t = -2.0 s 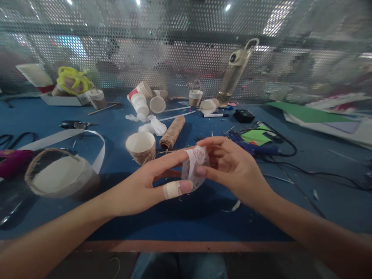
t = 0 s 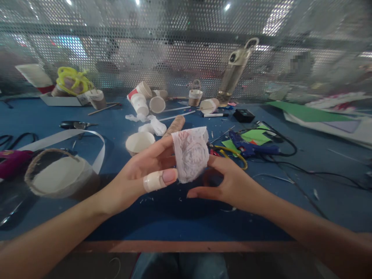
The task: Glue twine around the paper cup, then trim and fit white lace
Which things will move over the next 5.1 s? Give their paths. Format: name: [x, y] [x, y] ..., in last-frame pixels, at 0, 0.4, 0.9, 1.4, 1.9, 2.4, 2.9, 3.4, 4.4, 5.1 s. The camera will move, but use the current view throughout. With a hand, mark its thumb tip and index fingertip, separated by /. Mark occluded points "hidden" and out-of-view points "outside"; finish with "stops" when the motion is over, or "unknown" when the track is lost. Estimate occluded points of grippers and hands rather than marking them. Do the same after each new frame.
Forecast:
white lace strip: [191, 154] [193, 160] [191, 164] [190, 169] [193, 175] [193, 176] [192, 175] [189, 172] [188, 172] [193, 176]
left hand: [177, 172]/[192, 136] [182, 179]/[198, 142] [185, 171]/[190, 147] [186, 170]/[178, 152] [182, 168]/[185, 157] [171, 167]/[184, 166] [170, 167]/[184, 169] [169, 167]/[185, 170] [177, 171]/[183, 159] [172, 173]/[187, 167]
right hand: [187, 195]/[190, 176] [194, 173]/[196, 161] [192, 169]/[197, 172] [190, 173]/[191, 169] [203, 170]/[196, 179] [204, 169]/[197, 182] [202, 167]/[195, 180] [204, 171]/[193, 175] [197, 173]/[191, 173] [193, 174]/[190, 166]

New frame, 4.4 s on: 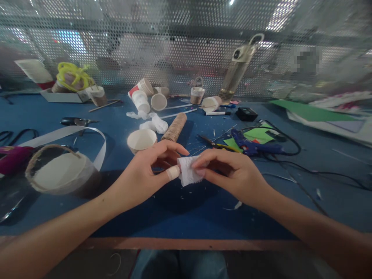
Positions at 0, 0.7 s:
left hand: [180, 168]/[186, 156] [175, 171]/[191, 165]
right hand: [200, 171]/[194, 171] [196, 172]/[193, 163]

